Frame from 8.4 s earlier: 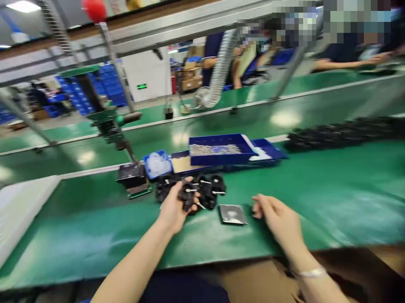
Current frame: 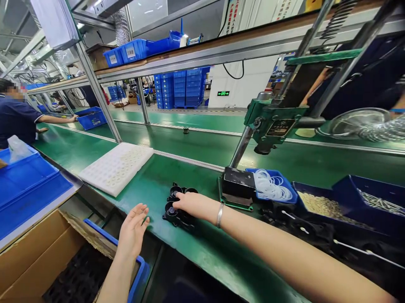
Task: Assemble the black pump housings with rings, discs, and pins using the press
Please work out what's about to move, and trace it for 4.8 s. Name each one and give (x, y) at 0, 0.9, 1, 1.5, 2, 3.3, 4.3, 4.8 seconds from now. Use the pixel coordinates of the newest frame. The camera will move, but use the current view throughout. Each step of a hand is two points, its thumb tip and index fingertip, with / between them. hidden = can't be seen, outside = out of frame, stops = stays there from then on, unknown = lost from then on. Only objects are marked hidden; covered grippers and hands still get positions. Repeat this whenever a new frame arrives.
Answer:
bunch of four black pump housings: (179, 210) (202, 212) (204, 215) (189, 204) (177, 208) (171, 197) (167, 193) (164, 191)
left hand: (144, 212)/(141, 204) (190, 224)/(186, 200) (196, 228)/(194, 201) (182, 213)/(188, 196) (165, 208)/(187, 204) (148, 196)/(155, 188) (155, 192)/(164, 184) (149, 190)/(159, 183)
right hand: (184, 204)/(178, 208) (197, 220)/(195, 205) (198, 224)/(196, 207) (208, 212)/(202, 203) (209, 202)/(206, 201) (193, 201)/(181, 196) (168, 213)/(169, 198) (163, 209)/(168, 199)

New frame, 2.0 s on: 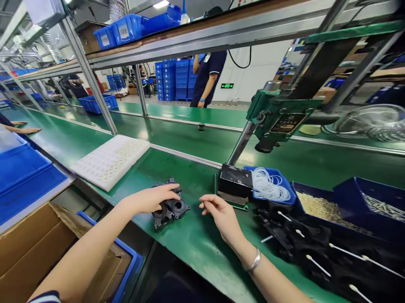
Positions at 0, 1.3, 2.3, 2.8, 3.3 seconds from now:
bunch of four black pump housings: (169, 206) (165, 193) (161, 190) stops
left hand: (157, 206)/(179, 202) (141, 191)/(149, 184) (148, 188)/(159, 180) (142, 185)/(154, 179) (145, 189)/(156, 180)
right hand: (203, 200)/(200, 199) (186, 199)/(174, 193) (160, 210)/(162, 195) (156, 206)/(161, 196) (157, 206)/(161, 194)

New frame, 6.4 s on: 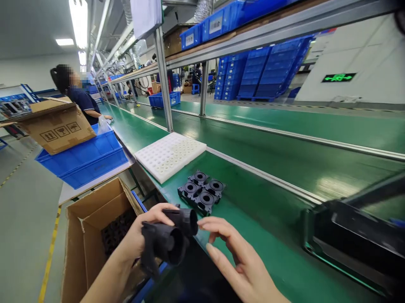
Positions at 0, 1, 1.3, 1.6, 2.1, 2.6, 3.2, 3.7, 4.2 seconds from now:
pair of black pump housings: (168, 237) (250, 227) (243, 226) (248, 244) (229, 215) (222, 214) (221, 211) (222, 215) (226, 218)
left hand: (167, 229)/(167, 226) (232, 238)/(232, 221) (226, 229)/(220, 213) (252, 241)/(248, 214) (231, 218)/(250, 209) (213, 207)/(218, 178) (208, 214)/(221, 185) (206, 217)/(220, 188) (216, 225)/(230, 199)
right hand: (211, 246)/(203, 231) (266, 228)/(261, 234) (263, 225)/(254, 226) (277, 241)/(268, 238) (287, 240)/(285, 229) (227, 232)/(238, 202) (219, 220)/(229, 205) (215, 222)/(227, 201) (222, 222)/(232, 192)

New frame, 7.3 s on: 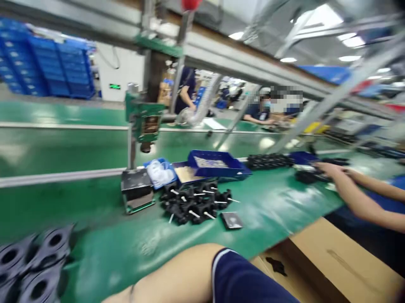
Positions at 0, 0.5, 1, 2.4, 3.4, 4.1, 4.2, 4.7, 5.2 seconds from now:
bunch of four black pump housings: (9, 263) (9, 263) (9, 263) (9, 263) (9, 263) (9, 263) (9, 263) (9, 263) outside
pair of black pump housings: (49, 263) (49, 263) (49, 263) (49, 263) (49, 263) (60, 273) (62, 271) (65, 270) (71, 269)
black pump housing: hidden hidden (99, 275) (122, 276) (117, 274) (107, 279) (108, 276) (108, 274) (112, 277)
black pump housing: hidden hidden (132, 249) (139, 238) (115, 242) (92, 245) stops

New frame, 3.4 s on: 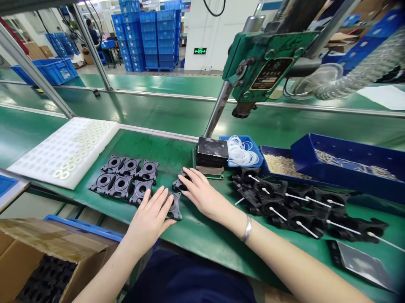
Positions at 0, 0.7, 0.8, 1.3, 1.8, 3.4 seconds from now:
bunch of four black pump housings: (117, 176) (117, 176) (117, 176) (117, 176) (118, 178) (140, 168)
pair of black pump housings: (144, 181) (147, 182) (147, 182) (148, 184) (150, 185) (164, 173)
black pump housing: (172, 206) (166, 205) (166, 204) (167, 203) (169, 206) (184, 187)
black pump housing: (182, 183) (167, 175) (167, 175) (166, 175) (167, 175) hidden
left hand: (173, 217)/(174, 198) (148, 210)/(145, 182) (144, 205)/(145, 181) (141, 205)/(146, 181) (134, 192)/(137, 169) unknown
right hand: (184, 192)/(179, 178) (156, 213)/(158, 178) (156, 210)/(158, 178) (154, 212)/(158, 178) (146, 210)/(145, 180) unknown

